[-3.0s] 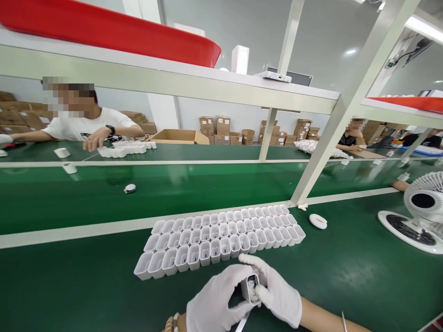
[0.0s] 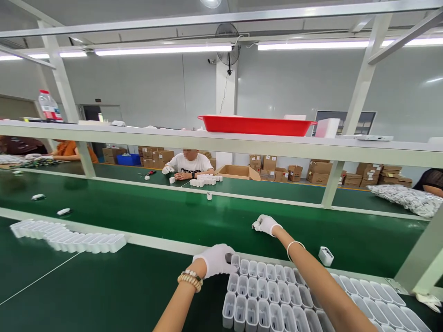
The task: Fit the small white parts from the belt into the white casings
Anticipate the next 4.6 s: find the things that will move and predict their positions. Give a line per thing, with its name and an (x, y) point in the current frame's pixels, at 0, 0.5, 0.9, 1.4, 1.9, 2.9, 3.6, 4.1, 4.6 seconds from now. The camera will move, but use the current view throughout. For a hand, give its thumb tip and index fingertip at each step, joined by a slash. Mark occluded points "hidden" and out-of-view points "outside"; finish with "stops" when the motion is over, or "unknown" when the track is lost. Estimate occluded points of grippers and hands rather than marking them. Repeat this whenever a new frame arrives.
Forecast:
white plastic casing: (235, 261) (263, 257) outside outside outside outside outside outside outside
small white part with circuit board: hidden (326, 282) outside outside outside outside outside outside outside
left hand: (232, 263)/(231, 258) (260, 264)/(261, 256) (292, 318)/(329, 297) (289, 324)/(332, 306) (283, 321)/(326, 295) (288, 321)/(347, 297) outside/(320, 309) unknown

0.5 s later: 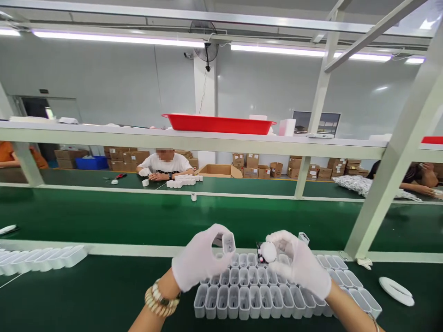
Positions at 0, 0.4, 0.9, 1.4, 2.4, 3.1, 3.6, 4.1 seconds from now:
white plastic casing: (228, 243) (263, 291) (262, 297) (261, 296) (264, 298) (264, 313) (265, 305) (267, 299)
small white part with circuit board: (267, 252) (293, 293) (282, 292) (278, 290) (278, 292) (287, 307) (294, 315) (292, 297)
left hand: (227, 251)/(229, 244) (247, 289)/(274, 265) (246, 295)/(277, 272) (242, 294)/(273, 265) (245, 293)/(284, 262) (240, 307)/(270, 277) unknown
right hand: (267, 262)/(267, 244) (286, 301)/(279, 281) (282, 304)/(284, 311) (280, 304)/(276, 305) (278, 305)/(270, 300) outside/(253, 248) outside/(245, 258) outside/(247, 275)

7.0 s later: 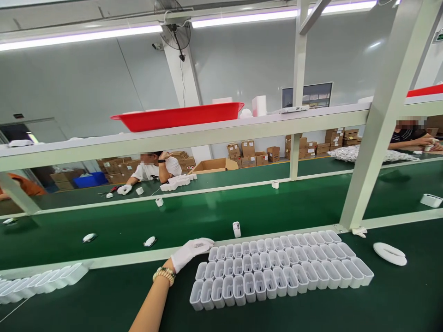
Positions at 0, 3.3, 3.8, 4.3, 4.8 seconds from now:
white plastic casing: (213, 254) (153, 242) (203, 262) (213, 276) (209, 275)
small white part with circuit board: (150, 242) (205, 230) (235, 255) (242, 263) (242, 264)
left hand: (213, 242)/(214, 244) (178, 229)/(180, 226) (227, 256)/(231, 234) (216, 259)/(231, 244) (219, 259)/(233, 245)

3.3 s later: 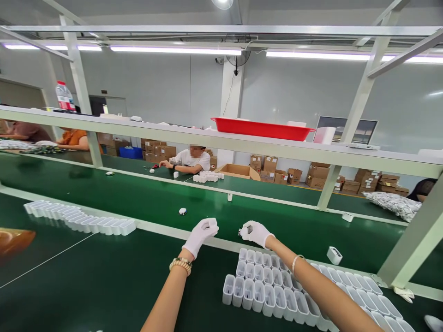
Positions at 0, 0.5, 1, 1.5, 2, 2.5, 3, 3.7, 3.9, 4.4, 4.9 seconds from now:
white plastic casing: (212, 226) (279, 254) (296, 264) (295, 264) (298, 269) (305, 280) (307, 295) (326, 291) (324, 287) (326, 290) (323, 284)
small white part with circuit board: (244, 231) (307, 264) (313, 274) (313, 274) (315, 278) (307, 285) (325, 300) (314, 288) (311, 285) (315, 285) (310, 282)
left hand: (218, 222)/(218, 220) (277, 263)/(284, 244) (273, 261)/(295, 252) (275, 262)/(294, 254) (277, 266)/(295, 257) (275, 278)/(300, 269) (299, 312)/(300, 281) (297, 291)/(309, 274) (281, 282)/(306, 269) (289, 291)/(308, 272) (282, 279)/(311, 273)
right hand: (238, 227)/(241, 229) (297, 275)/(290, 249) (303, 282)/(298, 261) (305, 285)/(308, 286) (304, 295)/(309, 292) (297, 322)/(285, 242) outside/(289, 286) (304, 308)/(286, 271) (307, 315)/(286, 271) (304, 295)/(294, 287) (305, 309)/(280, 263)

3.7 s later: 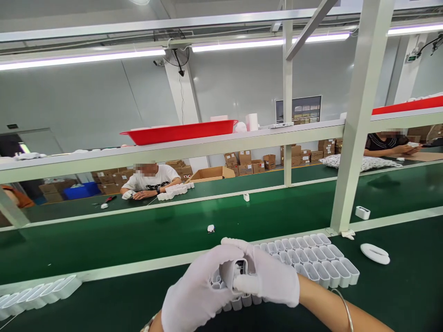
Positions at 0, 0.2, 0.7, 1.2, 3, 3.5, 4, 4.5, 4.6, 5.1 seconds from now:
white plastic casing: (234, 275) (231, 271) (232, 274) (229, 270) (295, 219) stops
white plastic casing: hidden hidden hidden hidden (188, 294) (203, 275) (221, 249) (235, 264) (237, 266) (234, 268)
small white part with circuit board: (210, 228) (210, 228) (210, 228) (210, 228) hidden (265, 218) (263, 229) (255, 261) (256, 263) (252, 268)
left hand: (237, 278)/(243, 258) (224, 276)/(240, 254) (233, 281)/(243, 256) (223, 273)/(241, 258) (194, 305)/(194, 295) unknown
right hand: (230, 296)/(220, 265) (231, 302)/(219, 265) (225, 285)/(226, 278) (234, 296)/(218, 259) unknown

